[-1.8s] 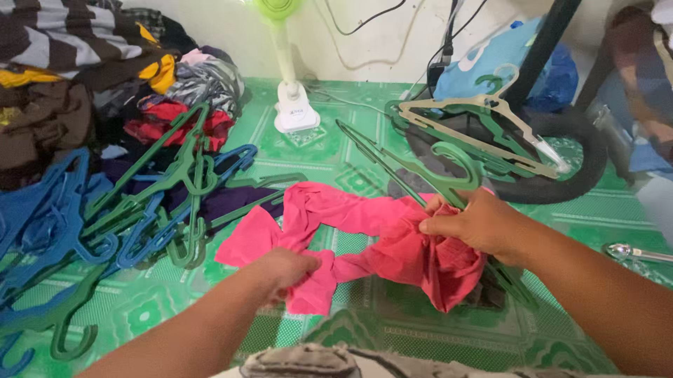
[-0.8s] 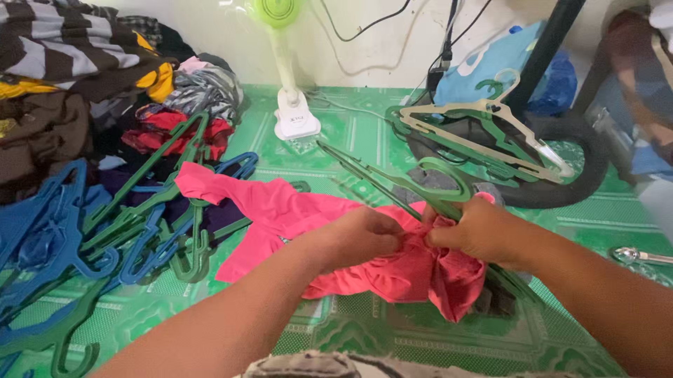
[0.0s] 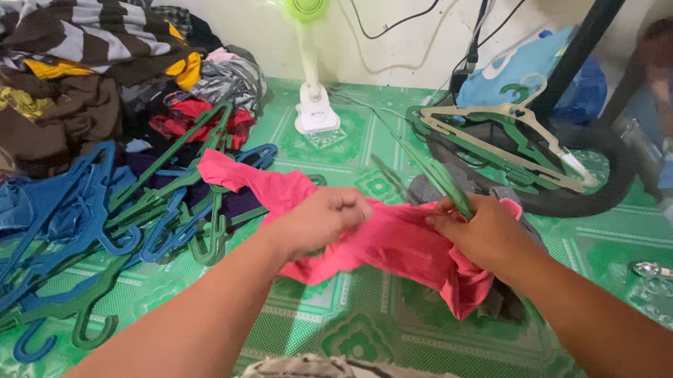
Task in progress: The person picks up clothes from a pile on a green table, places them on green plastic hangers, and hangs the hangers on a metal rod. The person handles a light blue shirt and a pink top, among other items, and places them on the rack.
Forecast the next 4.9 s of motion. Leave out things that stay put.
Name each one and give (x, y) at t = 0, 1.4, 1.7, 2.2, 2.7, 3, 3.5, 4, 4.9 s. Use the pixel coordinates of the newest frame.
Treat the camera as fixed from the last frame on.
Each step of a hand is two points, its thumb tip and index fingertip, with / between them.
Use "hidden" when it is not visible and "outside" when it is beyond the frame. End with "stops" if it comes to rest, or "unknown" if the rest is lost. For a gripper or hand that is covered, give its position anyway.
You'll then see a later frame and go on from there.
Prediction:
pink leggings: (379, 239) (384, 228) (417, 243) (398, 243) (399, 244) (403, 255) (406, 266) (411, 242) (413, 247)
green plastic hanger: (452, 194) (499, 192) (478, 198) (506, 194) (529, 173) (531, 158) (544, 158) (567, 160) (585, 185)
left hand: (370, 216)/(367, 224) (249, 237)/(245, 229) (357, 245)/(350, 247) (353, 272)/(327, 273) (277, 241)/(264, 231) (465, 182)/(461, 181) (479, 211)/(456, 229) (386, 257)/(375, 202) (358, 196)/(372, 187)
right hand: (431, 222)/(435, 221) (478, 216)/(485, 218) (459, 225)/(458, 216) (484, 223)/(484, 223) (504, 194)/(508, 181) (504, 182)/(498, 176) (516, 194)/(507, 190) (546, 180)/(541, 176) (577, 186)/(567, 194)

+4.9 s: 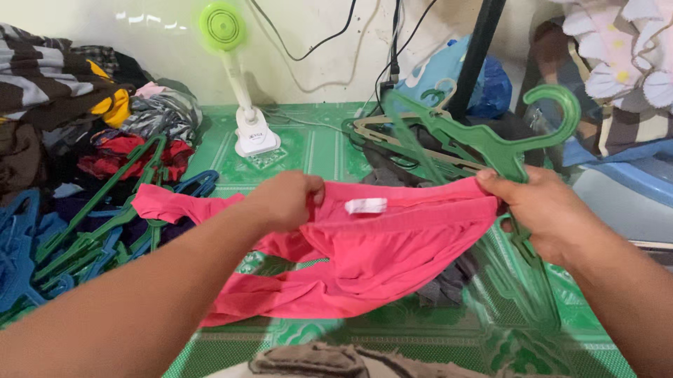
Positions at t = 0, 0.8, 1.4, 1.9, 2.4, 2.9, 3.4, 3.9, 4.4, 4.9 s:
pink leggings: (357, 250) (337, 246) (332, 246) (333, 245) (339, 248) (342, 244) (323, 227) (323, 223) (328, 219) (327, 214)
green plastic hanger: (489, 173) (457, 174) (436, 177) (431, 177) (427, 176) (425, 166) (423, 159) (425, 156) (427, 158) (422, 163)
left hand: (303, 210)/(316, 199) (308, 136)/(304, 136) (313, 118)/(306, 118) (329, 114)/(328, 114) (365, 123)/(361, 123) (363, 121)/(357, 118) (351, 108)/(352, 100) (361, 85)/(352, 96) (361, 87)/(343, 75) (356, 93)/(354, 82)
right hand: (483, 175)/(478, 182) (467, 164)/(453, 190) (437, 174)/(430, 200) (434, 165)/(427, 194) (424, 167)/(418, 192) (429, 158)/(423, 183) (426, 148)/(420, 175) (431, 145)/(422, 173) (430, 151)/(424, 176) (424, 162)/(421, 186)

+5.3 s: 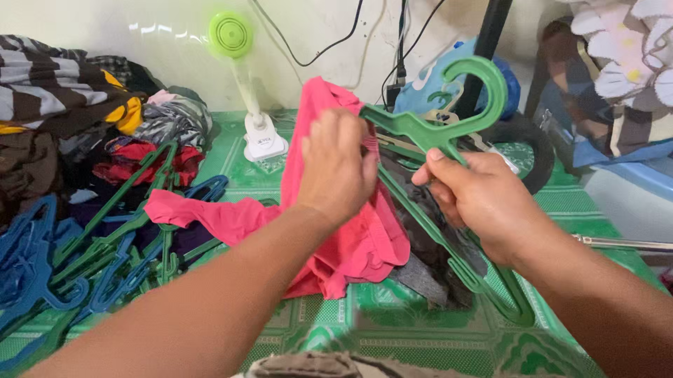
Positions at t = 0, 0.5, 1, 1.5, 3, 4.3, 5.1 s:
pink leggings: (336, 236) (314, 187) (328, 199) (346, 202) (350, 205) (344, 214) (330, 216)
green plastic hanger: (426, 163) (436, 161) (481, 154) (487, 161) (468, 153) (450, 169) (457, 160)
left hand: (370, 154)/(365, 133) (383, 243)/(360, 211) (388, 259)/(379, 252) (428, 293)/(435, 277) (446, 274)/(436, 256) (432, 250)/(433, 225) (441, 225)/(430, 202)
right hand: (432, 155)/(421, 185) (448, 143)/(438, 173) (498, 128)/(483, 154) (517, 133)/(492, 157) (481, 140)/(465, 166) (454, 153)/(435, 185) (468, 141)/(449, 162)

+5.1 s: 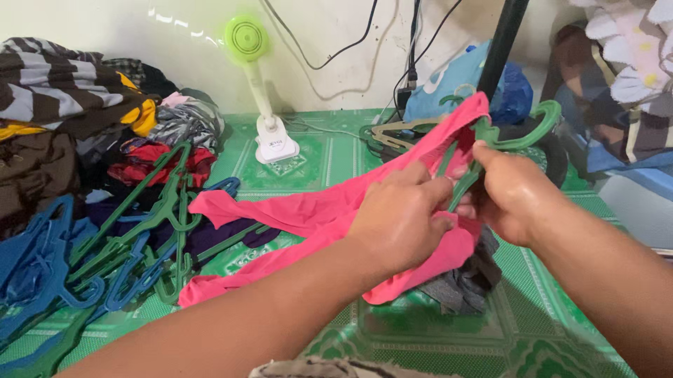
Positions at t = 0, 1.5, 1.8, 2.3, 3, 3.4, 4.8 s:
pink leggings: (342, 215) (362, 226) (384, 216) (401, 214) (409, 218) (407, 222) (463, 255)
green plastic hanger: (468, 163) (482, 161) (483, 161) (508, 164) (506, 171) (500, 169) (581, 160)
left hand: (453, 226)/(442, 203) (489, 275)/(480, 242) (501, 276)/(506, 239) (533, 276)/(542, 237) (528, 294)/(540, 251) (516, 297)/(529, 248) (460, 218)/(431, 168)
right hand: (480, 145)/(461, 165) (513, 130)/(483, 157) (513, 126)/(488, 165) (539, 123)/(511, 163) (536, 134)/(512, 172) (528, 135)/(503, 172) (595, 143)/(574, 163)

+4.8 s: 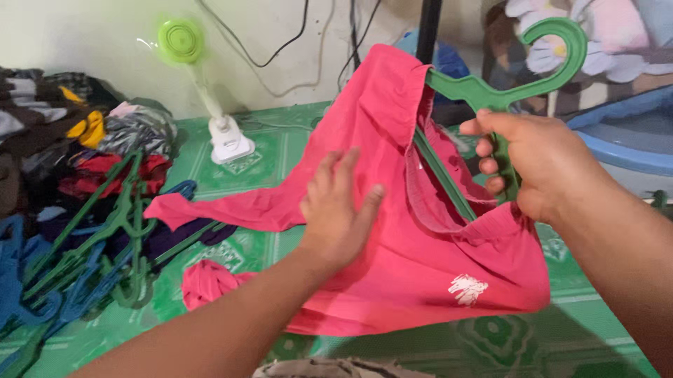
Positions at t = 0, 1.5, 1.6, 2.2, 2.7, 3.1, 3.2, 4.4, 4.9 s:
pink leggings: (384, 226) (602, 250) (609, 253) outside outside outside outside outside outside
green plastic hanger: (473, 131) outside outside outside outside outside outside hidden hidden
left hand: (380, 193)/(353, 149) (455, 233)/(431, 214) (454, 231)/(432, 218) (623, 259)/(587, 251) (595, 286)/(557, 267) (576, 353)/(563, 298) (574, 349)/(558, 306) outside outside
right hand: (482, 115)/(469, 135) outside outside outside outside outside outside unknown

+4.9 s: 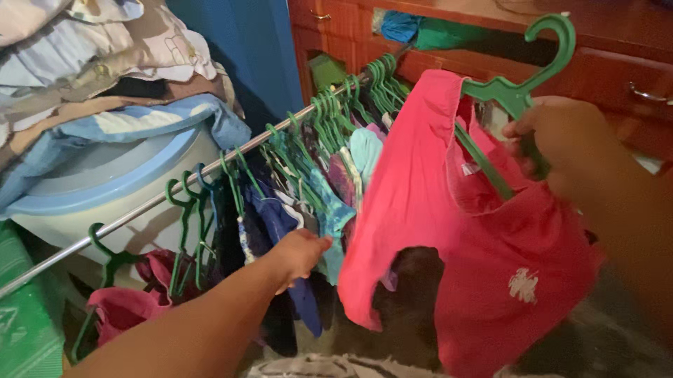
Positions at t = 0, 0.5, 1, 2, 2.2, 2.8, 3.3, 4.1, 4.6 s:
pink leggings: (457, 231) (516, 223) (512, 185) (451, 141) (443, 140) (431, 151) (423, 156) (436, 161) hidden
green plastic hanger: (505, 126) (535, 116) (503, 99) (424, 99) (412, 99) (394, 113) (394, 110) hidden hidden
left hand: (332, 239)/(325, 252) (334, 218)/(323, 227) (333, 156)/(318, 159) (309, 138)/(298, 147) (306, 141)/(294, 152) (297, 155)/(282, 166) (295, 159)/(281, 172) (248, 197)/(239, 209) (136, 314)/(122, 329)
right hand: (516, 127)/(517, 127) (545, 112)/(542, 110) (521, 100)/(513, 88) (437, 98)/(429, 88) (423, 97)/(421, 87) (406, 119)/(393, 101) (406, 123)/(391, 113) (372, 123)/(368, 111) (309, 165)/(303, 154)

